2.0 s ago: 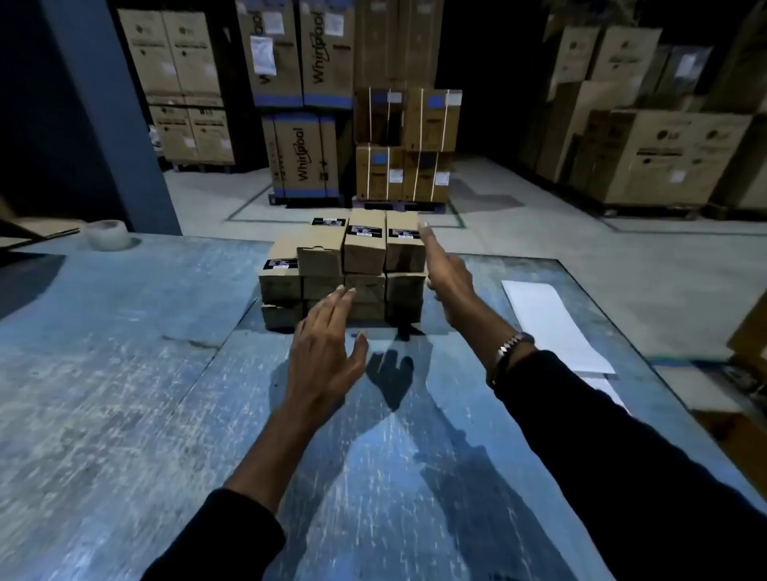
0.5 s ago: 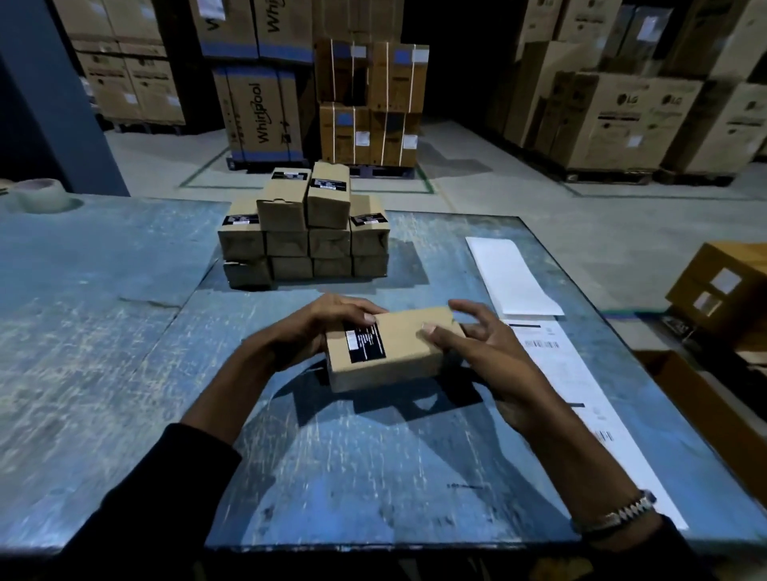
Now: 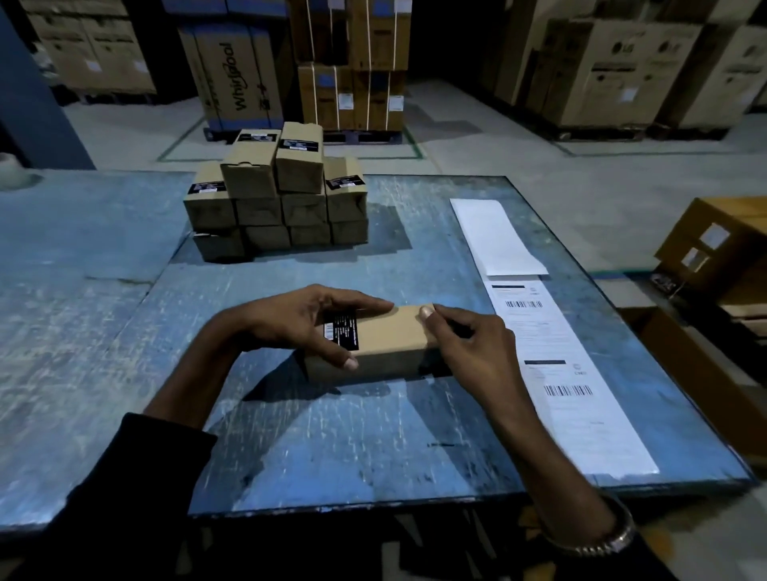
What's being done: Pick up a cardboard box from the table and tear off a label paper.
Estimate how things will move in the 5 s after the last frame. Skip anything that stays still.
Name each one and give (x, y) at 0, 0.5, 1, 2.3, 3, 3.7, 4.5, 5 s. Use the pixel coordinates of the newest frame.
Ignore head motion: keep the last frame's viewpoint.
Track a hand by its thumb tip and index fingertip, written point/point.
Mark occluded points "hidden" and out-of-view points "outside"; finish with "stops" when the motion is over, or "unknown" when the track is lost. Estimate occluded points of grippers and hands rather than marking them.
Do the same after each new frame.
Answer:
white barcode shipping label: (582, 411) (582, 411) (582, 411) (577, 412) (576, 409) (564, 397) (572, 361) (570, 335)
left hand: (350, 364)/(386, 309) (483, 385)/(481, 373) (544, 443)/(539, 423) (551, 428)/(554, 395) (563, 449)/(562, 394) (560, 458)/(568, 438) (574, 444)/(601, 440) (615, 454)/(601, 423)
right hand: (430, 306)/(430, 305) (494, 337)/(491, 336) (574, 481)/(552, 419) (577, 486)/(553, 412) (584, 460)/(588, 461) (598, 385)/(602, 387) (623, 323)/(624, 316) (623, 289)/(634, 284)

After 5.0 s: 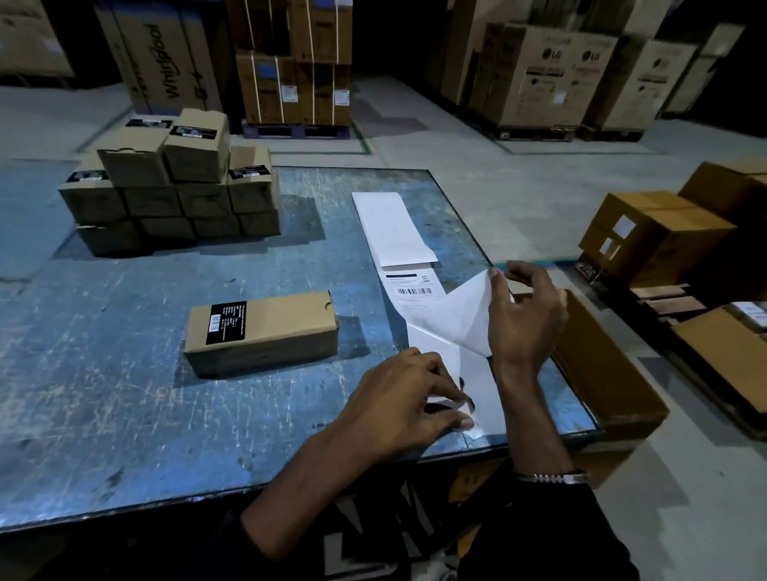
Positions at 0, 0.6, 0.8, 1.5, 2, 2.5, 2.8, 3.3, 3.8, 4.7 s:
white barcode shipping label: (461, 315) (487, 287) (500, 238) (290, 249) (259, 272) (277, 292) (306, 300) (301, 313) (295, 321) (296, 327)
long white strip of label paper: (415, 292) (430, 302) (433, 302) (420, 295) stops
left hand: (479, 417)/(474, 391) (494, 444)/(462, 341) (500, 441)/(467, 342) (271, 219)/(293, 241) (233, 203)/(248, 220) (267, 226)/(266, 245) (277, 262)/(292, 258) (274, 269)/(273, 271) (274, 274)/(276, 274) (277, 279)/(279, 282)
right hand: (499, 270)/(509, 265) (527, 232)/(529, 233) (547, 208)/(551, 206) (352, 252)/(361, 248) (266, 321)/(319, 270) (316, 316)/(341, 356) (332, 326)/(360, 357) (329, 337)/(336, 368) (325, 352)/(327, 386) (330, 356)/(326, 388)

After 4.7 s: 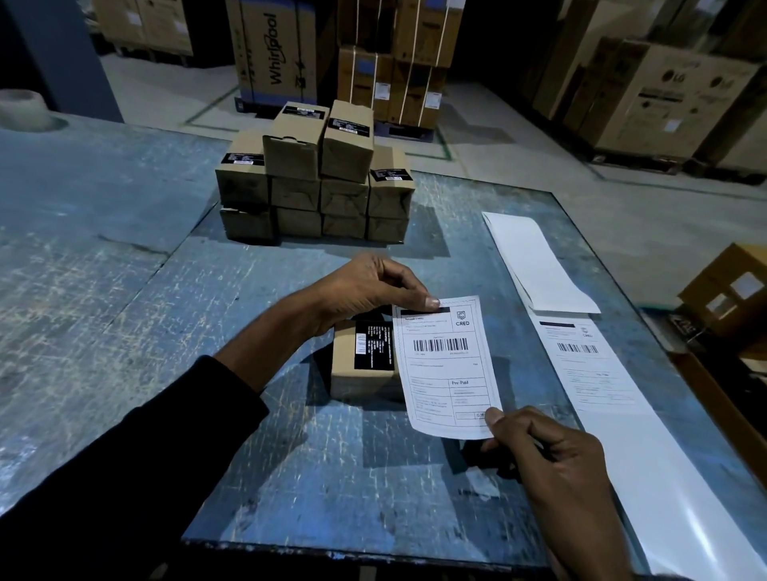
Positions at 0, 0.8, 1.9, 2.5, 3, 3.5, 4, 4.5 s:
white barcode shipping label: (446, 367) (447, 367) (444, 370) (456, 349) (440, 370) (437, 358) (421, 371) (441, 371)
left hand: (429, 306)/(424, 307) (429, 309)/(422, 308) (429, 313)/(418, 314) (383, 303)/(367, 313) (367, 304)/(355, 331) stops
right hand: (490, 414)/(488, 455) (492, 412)/(492, 453) (503, 431)/(511, 472) (352, 374)/(377, 306) (460, 371)/(477, 316) (389, 380)/(402, 315) (413, 340)/(429, 291) (471, 369)/(481, 321)

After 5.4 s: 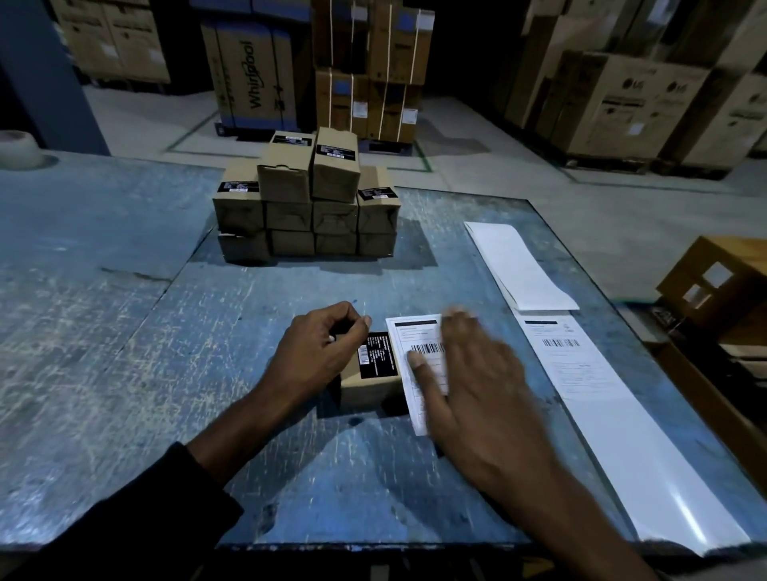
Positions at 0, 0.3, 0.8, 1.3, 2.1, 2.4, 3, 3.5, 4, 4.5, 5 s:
small cardboard box with black sticker: (400, 368) (400, 368) (411, 355) (393, 214) (402, 240) (399, 248) (389, 246) (390, 249) (388, 251) (397, 251) (401, 254)
white barcode shipping label: (424, 369) (422, 368) (439, 368) (414, 229) (424, 261) (422, 268) (415, 271) (419, 267) stops
left hand: (366, 317)/(358, 341) (377, 324)/(369, 336) (393, 383)/(390, 314) (404, 205)/(337, 156) (407, 245)/(324, 208) (408, 254)/(336, 222) (360, 234)/(316, 216) (376, 234)/(314, 218) (380, 244)/(316, 224) (386, 247)/(320, 220) (395, 246)/(324, 222)
right hand: (423, 355)/(445, 301) (419, 361)/(427, 312) (465, 322)/(451, 316) (422, 230)/(444, 193) (413, 238)/(446, 205) (419, 243)/(435, 225) (472, 219)/(440, 197) (465, 229)/(443, 193) (453, 234)/(446, 194) (436, 236)/(448, 192) (423, 236)/(447, 198)

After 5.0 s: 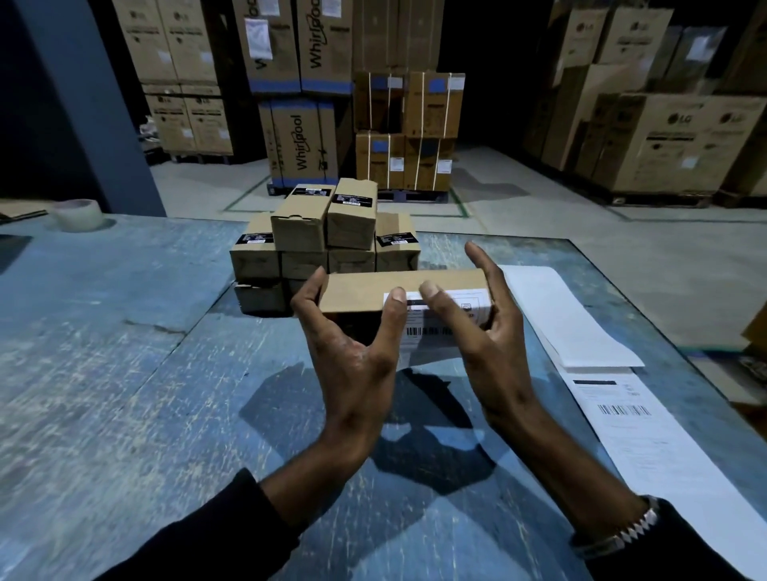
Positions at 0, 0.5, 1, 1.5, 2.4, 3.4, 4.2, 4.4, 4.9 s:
small cardboard box with black sticker: (404, 305) (397, 311) (389, 312) (397, 305) (408, 306) (432, 337) (413, 379) stops
white barcode shipping label: (434, 326) (425, 330) (418, 333) (427, 328) (440, 330) (466, 330) (436, 335) (439, 352) (441, 360)
left hand: (400, 296)/(325, 271) (374, 303)/(319, 276) (392, 305)/(322, 278) (404, 300)/(327, 276) (382, 280)/(346, 265) (408, 367)/(430, 300) (407, 395)/(410, 350) (410, 396)/(420, 336) (408, 391)/(418, 340)
right hand: (433, 283)/(463, 240) (437, 292)/(456, 250) (415, 303)/(453, 255) (436, 288)/(473, 241) (464, 265)/(464, 263) (477, 301)/(460, 323) (461, 403)/(433, 351) (462, 403)/(430, 339) (462, 407)/(432, 352)

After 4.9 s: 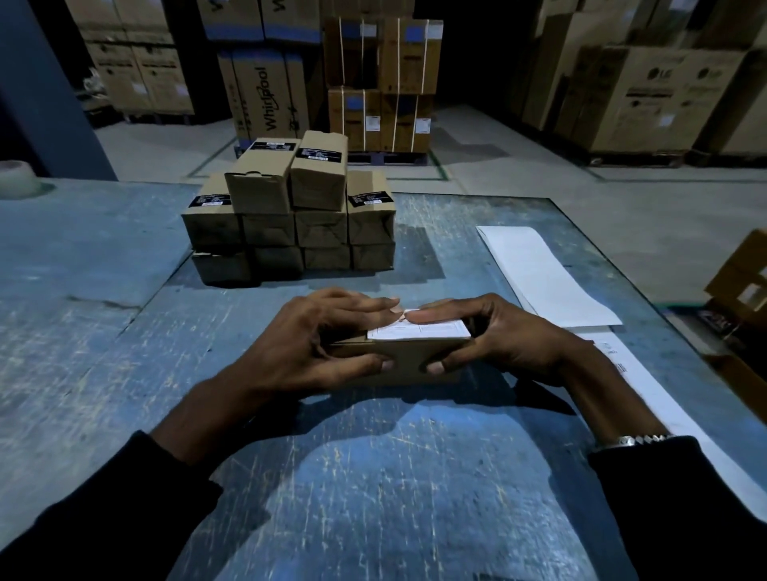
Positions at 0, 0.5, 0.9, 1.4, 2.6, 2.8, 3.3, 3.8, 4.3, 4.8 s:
left hand: (385, 360)/(395, 307) (388, 362)/(402, 318) (391, 362)/(399, 322) (394, 345)/(399, 326) (365, 356)/(389, 304) (397, 356)/(391, 291) (364, 349)/(386, 306) (389, 353)/(391, 301) (382, 357)/(391, 297) (389, 360)/(394, 309)
right hand: (442, 375)/(410, 318) (446, 284)/(419, 286) (425, 332)/(408, 320) (426, 349)/(405, 323) (467, 370)/(417, 311) (437, 370)/(407, 315) (426, 359)/(404, 308) (442, 358)/(406, 315) (436, 371)/(405, 321) (450, 376)/(413, 324)

